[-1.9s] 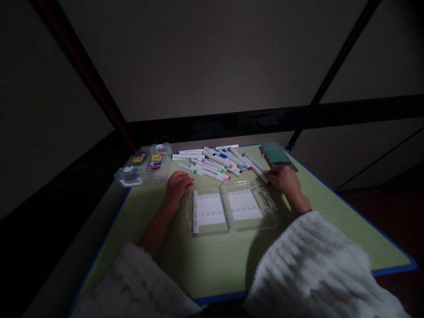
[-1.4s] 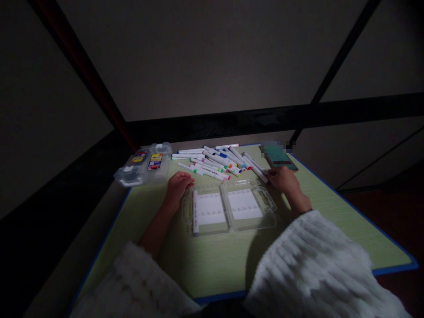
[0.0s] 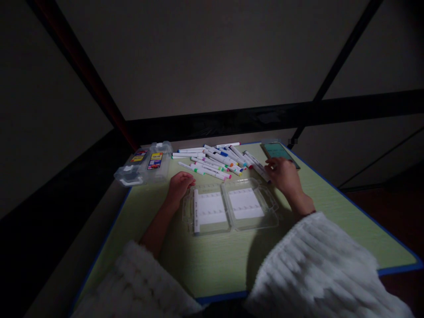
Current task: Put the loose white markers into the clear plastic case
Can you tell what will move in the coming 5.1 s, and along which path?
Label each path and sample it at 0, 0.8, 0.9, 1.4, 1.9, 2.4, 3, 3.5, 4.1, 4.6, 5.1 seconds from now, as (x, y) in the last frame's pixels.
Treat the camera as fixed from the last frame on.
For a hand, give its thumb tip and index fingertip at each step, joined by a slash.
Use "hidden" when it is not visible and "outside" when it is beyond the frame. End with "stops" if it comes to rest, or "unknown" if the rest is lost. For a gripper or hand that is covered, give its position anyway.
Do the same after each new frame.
white marker with green band: (191, 168) (191, 168) (191, 168) (188, 168) (188, 174) (191, 177) (193, 178) (196, 168) (207, 177) (211, 185) (205, 183)
left hand: (195, 178)/(192, 179) (199, 181)/(201, 168) (199, 181)/(200, 169) (199, 180)/(201, 173) (198, 180)/(201, 176) (191, 179)/(195, 177) (191, 179)/(193, 179) (194, 172)/(196, 169) (212, 177)/(207, 169) (217, 181)/(211, 172) (210, 175)/(207, 172)
right hand: (266, 167)/(264, 164) (215, 206)/(224, 210) (215, 206)/(223, 210) (214, 206)/(223, 210) (215, 206)/(223, 210) (216, 206)/(224, 209) (216, 206)/(224, 210) (216, 206)/(223, 209) (214, 209)/(218, 211) (212, 212)/(210, 211) (210, 215)/(211, 216)

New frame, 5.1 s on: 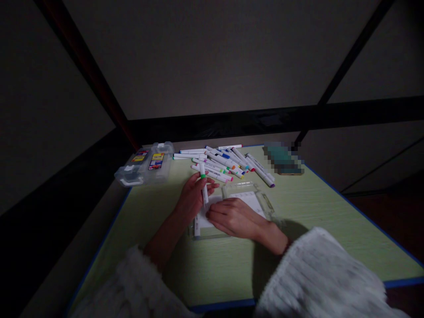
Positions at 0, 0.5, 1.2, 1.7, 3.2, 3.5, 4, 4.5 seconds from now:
white marker with green band: (205, 187) (207, 193) (204, 195) (205, 196) (205, 192) (205, 193) (206, 196) (207, 196)
left hand: (211, 178)/(207, 175) (218, 186)/(210, 179) (212, 181)/(206, 176) (217, 187)/(206, 175) (208, 178)/(204, 169) (209, 179)/(204, 170) stops
right hand: (209, 219)/(210, 220) (210, 217)/(204, 214) (209, 222)/(205, 220) (208, 224)/(207, 218) (208, 223)/(206, 218) (208, 224)/(205, 218) (208, 228)/(206, 220) (208, 227)/(208, 221)

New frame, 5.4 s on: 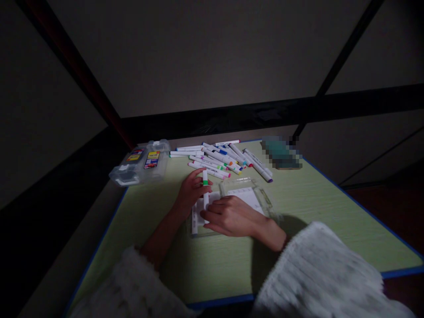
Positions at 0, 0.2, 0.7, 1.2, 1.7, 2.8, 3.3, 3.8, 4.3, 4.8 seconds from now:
white marker with green band: (206, 194) (206, 195) (204, 200) (201, 203) (200, 206) (200, 208) stops
left hand: (214, 187)/(206, 170) (214, 189)/(207, 170) (206, 178)/(204, 176) (197, 180)/(199, 181) (198, 182)/(200, 184) (199, 187)/(200, 185) (199, 187)/(200, 185) (198, 187)/(199, 185) stops
right hand: (205, 226)/(207, 219) (205, 225)/(207, 219) (204, 231)/(208, 224) (203, 232)/(203, 224) (200, 234)/(201, 226) (199, 237)/(199, 227) (200, 235)/(199, 229) (205, 227)/(201, 229) (202, 228)/(204, 230) (202, 228)/(201, 230)

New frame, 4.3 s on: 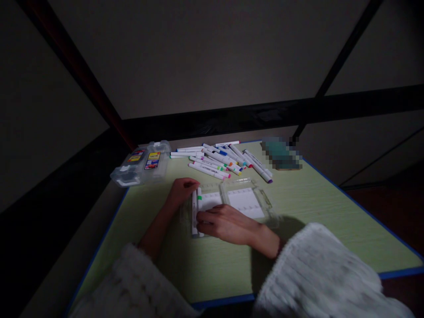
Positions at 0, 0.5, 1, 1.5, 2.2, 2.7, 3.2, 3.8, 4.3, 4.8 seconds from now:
right hand: (203, 229)/(204, 230) (202, 229)/(201, 231) (202, 229)/(199, 229) (202, 229)/(202, 231) (212, 246)/(198, 216) (214, 242)/(197, 217) stops

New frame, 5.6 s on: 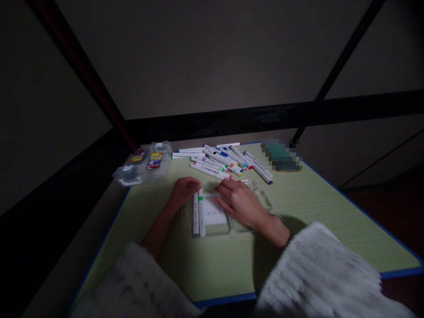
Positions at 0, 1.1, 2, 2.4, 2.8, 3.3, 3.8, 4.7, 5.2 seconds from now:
white marker with pink end: (215, 174) (215, 174) (215, 174) (215, 174) (215, 174) (214, 177) (213, 179) (211, 181) (210, 182)
left hand: (200, 188)/(200, 186) (200, 187)/(201, 187) (199, 187)/(201, 187) (199, 187)/(201, 187) (198, 186)/(199, 186) (196, 184)/(197, 176) (199, 184)/(199, 177) (199, 184)/(200, 187) (197, 182)/(198, 187)
right hand: (216, 199)/(216, 195) (218, 192)/(220, 185) (219, 192)/(220, 185) (219, 191)/(220, 185) (219, 192)/(219, 185) (218, 192)/(219, 187) (218, 192)/(218, 187) stops

